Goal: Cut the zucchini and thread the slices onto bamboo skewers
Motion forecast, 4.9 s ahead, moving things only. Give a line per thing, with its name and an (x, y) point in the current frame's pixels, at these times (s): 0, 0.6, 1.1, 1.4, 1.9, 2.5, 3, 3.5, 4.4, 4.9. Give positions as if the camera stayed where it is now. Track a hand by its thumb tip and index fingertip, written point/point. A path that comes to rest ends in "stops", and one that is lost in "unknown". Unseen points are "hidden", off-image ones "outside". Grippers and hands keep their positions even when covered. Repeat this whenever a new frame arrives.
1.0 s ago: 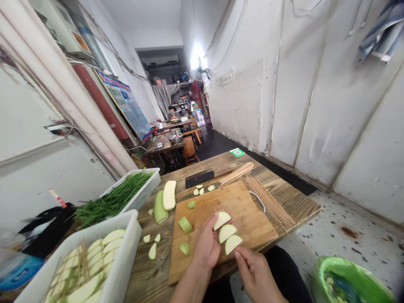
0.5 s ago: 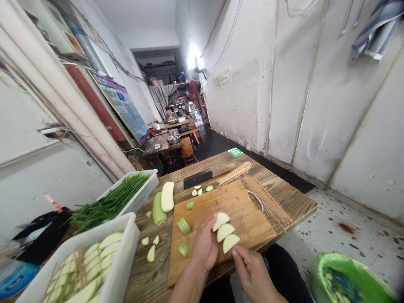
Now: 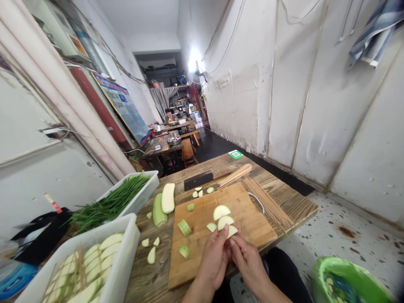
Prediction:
bamboo skewer with zucchini slices: (225, 223) (224, 220) (226, 220) (227, 219) (228, 223) (227, 228) (229, 226) (227, 234) (234, 223) (247, 216)
half-moon zucchini slice: (222, 211) (221, 209) (221, 209) (223, 209) (221, 208) (219, 213) (221, 208) (218, 216) (230, 210) (244, 204)
left hand: (228, 227)/(234, 227) (226, 222)/(229, 227) (229, 224)/(232, 226) (231, 224)/(234, 228) (223, 217)/(227, 217) (224, 217)/(229, 218) (221, 213)/(230, 213) (217, 208)/(223, 208) (245, 233)/(250, 235) unknown
right hand: (230, 241)/(225, 248) (234, 256)/(232, 262) (234, 252)/(229, 259) (235, 250)/(231, 261) (236, 251)/(233, 262) (235, 257)/(231, 270) (238, 251)/(236, 265) (238, 258)/(236, 272) (242, 253)/(233, 252) (252, 244)/(247, 243)

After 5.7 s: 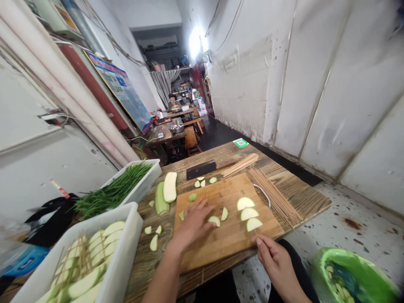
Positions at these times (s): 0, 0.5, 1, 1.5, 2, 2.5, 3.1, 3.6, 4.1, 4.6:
bamboo skewer with zucchini slices: (249, 215) (247, 213) (244, 215) (245, 218) (246, 220) (224, 249) (224, 251) (224, 251) (225, 252) (229, 252)
half-moon zucchini slice: (246, 203) (243, 203) (240, 204) (241, 207) (241, 209) (217, 236) (217, 237) (217, 238) (218, 238) (221, 238)
half-moon zucchini slice: hidden hidden (183, 218) (182, 217) (180, 221) (202, 211) (200, 212) (199, 212) (204, 212) (208, 209)
left hand: (212, 220)/(214, 206) (198, 189)/(197, 186) (191, 221)/(187, 208) (189, 226)/(183, 208) (185, 226)/(180, 209) (198, 209)/(209, 203) (193, 208)/(202, 204) (193, 209)/(202, 204) (200, 209)/(207, 205) (206, 207)/(209, 203)
right hand: (256, 240)/(250, 243) (253, 239)/(249, 244) (252, 239)/(247, 243) (253, 246)/(248, 247) (254, 247)/(249, 250) (239, 282)/(236, 293) (240, 282)/(236, 292) (238, 281)/(235, 293) (235, 277)/(230, 282) (237, 274)/(234, 288)

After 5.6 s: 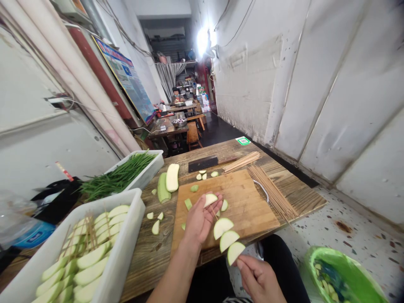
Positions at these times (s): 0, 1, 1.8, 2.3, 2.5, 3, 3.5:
half-moon zucchini slice: (211, 199) (210, 200) (211, 201) (213, 202) (214, 201) (216, 204) (219, 205)
left hand: (208, 196)/(214, 194) (208, 197)/(212, 195) (208, 198)/(213, 196) (211, 198)/(215, 196) (211, 197)/(215, 195) (214, 199)/(217, 197) (216, 198)/(220, 198)

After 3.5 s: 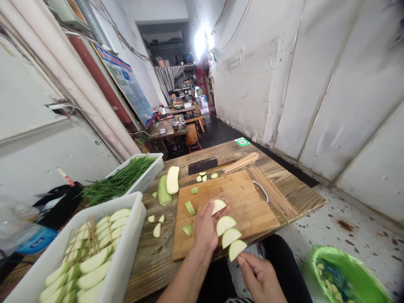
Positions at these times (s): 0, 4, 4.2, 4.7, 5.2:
half-moon zucchini slice: hidden (188, 207) (192, 207) (189, 197) (179, 201)
left hand: (216, 200)/(220, 199) (196, 210)/(191, 200) (198, 210)/(195, 197) (198, 200)/(187, 187) (184, 204)/(177, 194)
right hand: (238, 257)/(238, 275) (291, 243)/(293, 248) (297, 246)/(298, 254) (278, 191)/(280, 187) (276, 189)/(277, 186)

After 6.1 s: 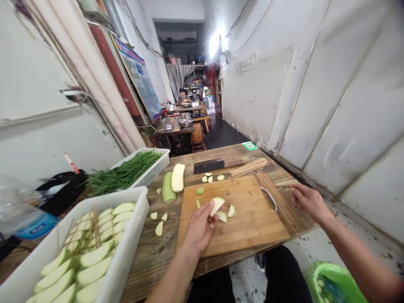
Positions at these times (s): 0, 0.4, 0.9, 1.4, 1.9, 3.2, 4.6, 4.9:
half-moon zucchini slice: (217, 205) (217, 205) (219, 207) (219, 207) (224, 206) (226, 207) stops
bamboo skewer: (287, 187) (243, 242) (238, 244) (240, 244) (242, 240) (240, 240) (234, 235) (235, 234)
left hand: (215, 204)/(218, 203) (215, 205)/(217, 202) (215, 204)/(219, 202) (216, 204)/(220, 201) (222, 202)/(223, 201) (224, 202)/(225, 202) stops
right hand: (291, 192)/(286, 192) (257, 276)/(243, 253) (257, 279)/(242, 256) (258, 278)/(243, 257) (241, 240)/(233, 228) (239, 242)/(229, 234) (235, 234)/(225, 237) (234, 233)/(226, 240)

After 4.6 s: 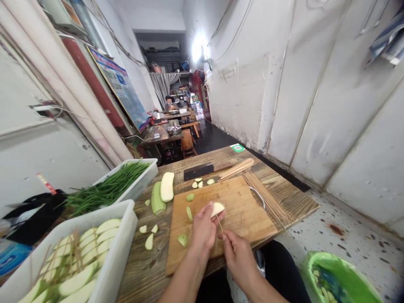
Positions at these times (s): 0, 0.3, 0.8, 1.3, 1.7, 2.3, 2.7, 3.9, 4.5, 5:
half-moon zucchini slice: (218, 209) (218, 210) (225, 217) (230, 224) (241, 223) (226, 235) (223, 245) (223, 250) stops
bamboo skewer: (224, 237) (224, 236) (228, 231) (231, 233) (245, 232) (226, 235) (220, 242) (218, 244) stops
half-moon zucchini slice: (189, 213) (189, 213) (189, 213) (189, 213) (193, 210) (198, 205) (201, 212) stops
left hand: (213, 203)/(216, 204) (214, 205)/(216, 204) (221, 209)/(224, 210) (224, 215)/(226, 215) (208, 221)/(196, 203) (193, 207)/(199, 201) (198, 206)/(205, 204) (201, 206)/(205, 206) stops
right hand: (225, 235)/(216, 240) (224, 234)/(216, 243) (227, 229)/(221, 238) (230, 235)/(227, 248) (242, 231)/(239, 241) (229, 244)/(229, 258) (225, 255)/(222, 267) (225, 260)/(221, 273) stops

